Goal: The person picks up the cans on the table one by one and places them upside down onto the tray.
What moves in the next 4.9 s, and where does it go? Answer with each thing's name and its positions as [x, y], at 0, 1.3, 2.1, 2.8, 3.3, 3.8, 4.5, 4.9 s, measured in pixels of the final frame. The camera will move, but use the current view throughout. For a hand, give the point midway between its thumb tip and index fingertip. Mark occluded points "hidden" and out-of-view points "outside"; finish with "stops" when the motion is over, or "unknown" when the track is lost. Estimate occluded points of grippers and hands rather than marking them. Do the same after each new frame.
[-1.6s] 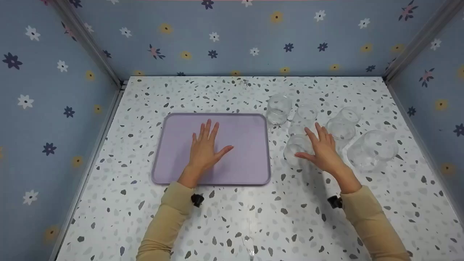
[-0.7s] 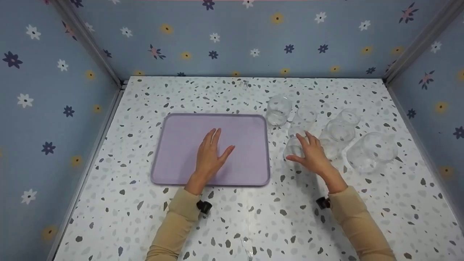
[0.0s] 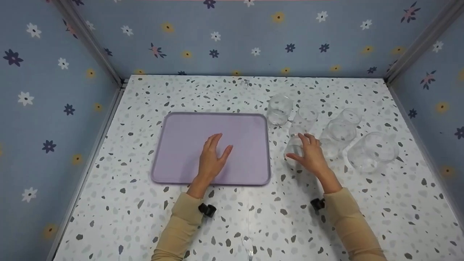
short clear plastic jar: [298, 151] [280, 147] [264, 153] [264, 155] [264, 155] [258, 150] [248, 138] [248, 133]
left hand: [222, 136] [234, 138] [248, 147] [252, 149] [253, 151] [251, 143] [244, 130] [245, 124]
right hand: [288, 141] [278, 139] [267, 143] [267, 144] [267, 144] [270, 139] [274, 129] [280, 117]

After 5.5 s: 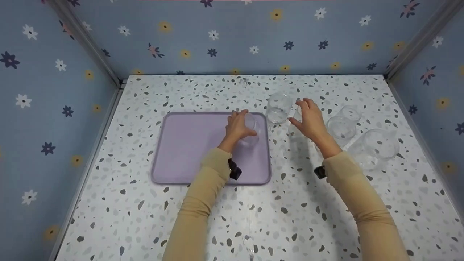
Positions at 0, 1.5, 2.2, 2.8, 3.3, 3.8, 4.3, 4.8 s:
tall narrow clear plastic jar: [302, 122] [301, 122] [302, 121] [302, 121] [301, 118] [296, 115] [287, 108] [276, 106]
left hand: [247, 118] [249, 115] [250, 114] [249, 112] [246, 108] [243, 102] [241, 99] [240, 96]
right hand: [288, 107] [295, 108] [295, 107] [297, 107] [300, 105] [296, 101] [290, 100] [284, 103]

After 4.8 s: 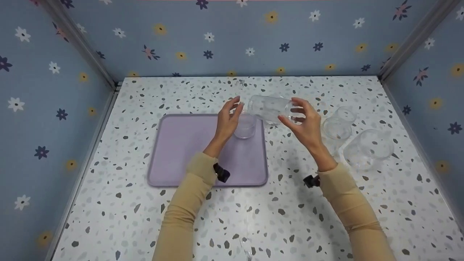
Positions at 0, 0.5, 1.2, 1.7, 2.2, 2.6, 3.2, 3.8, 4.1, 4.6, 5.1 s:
tall narrow clear plastic jar: [272, 108] [264, 113] [258, 121] [256, 121] [253, 120] [245, 122] [232, 132] [219, 132] [214, 128] [208, 123] [206, 119]
left hand: [236, 98] [236, 101] [238, 108] [237, 110] [235, 109] [229, 112] [222, 120] [212, 115] [208, 111] [204, 106] [204, 104]
right hand: [280, 105] [274, 110] [270, 114] [268, 113] [269, 110] [270, 102] [266, 100] [265, 97] stops

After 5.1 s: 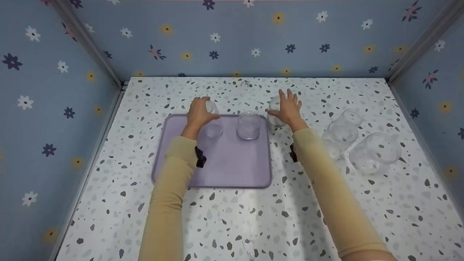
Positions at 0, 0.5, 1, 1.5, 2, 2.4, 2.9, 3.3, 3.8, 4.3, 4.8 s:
medium wide clear plastic jar: [280, 111] [280, 111] [280, 111] [281, 111] [285, 107] [285, 103] [282, 99] [280, 98] [277, 101] [271, 108] [266, 119]
left hand: [210, 104] [210, 106] [211, 108] [211, 107] [211, 103] [213, 101] [216, 94] [222, 90] [228, 92] [234, 96] [243, 106]
right hand: [269, 98] [267, 100] [269, 101] [271, 100] [275, 95] [277, 90] [279, 86] [279, 86] [277, 90] [275, 97] [272, 106]

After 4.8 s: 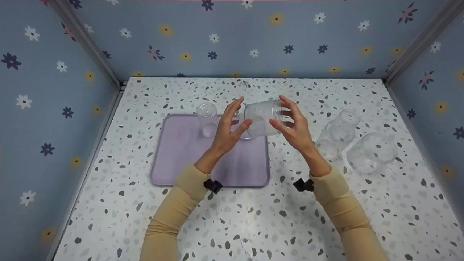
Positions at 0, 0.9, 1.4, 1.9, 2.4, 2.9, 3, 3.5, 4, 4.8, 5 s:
medium wide clear plastic jar: [264, 118] [262, 131] [259, 133] [252, 138] [235, 145] [218, 151] [214, 151] [200, 152] [190, 149] [180, 139] [178, 136]
left hand: [241, 105] [248, 123] [246, 128] [239, 133] [227, 138] [212, 144] [209, 144] [195, 144] [185, 139] [176, 127] [175, 124]
right hand: [270, 106] [268, 116] [265, 119] [268, 127] [281, 131] [300, 127] [302, 128] [317, 124] [322, 125] stops

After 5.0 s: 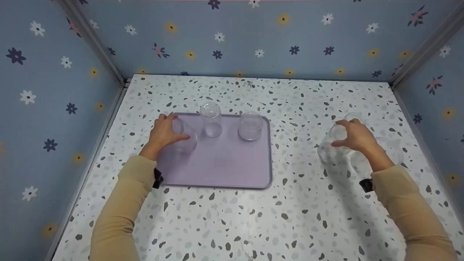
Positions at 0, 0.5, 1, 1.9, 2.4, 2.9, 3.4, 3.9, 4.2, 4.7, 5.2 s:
medium wide clear plastic jar: [181, 135] [179, 128] [177, 124] stops
tall wide clear plastic jar: [337, 144] [337, 143] [337, 144] [337, 144] [337, 144] [337, 144] [337, 144] [332, 145] [326, 145] [308, 141] [296, 137]
left hand: [179, 123] [177, 116] [177, 111] [178, 111] [177, 109] [178, 107] [176, 105] unknown
right hand: [329, 130] [329, 130] [329, 131] [329, 131] [329, 131] [329, 131] [329, 131] [328, 130] [323, 130] [312, 125] [302, 124]

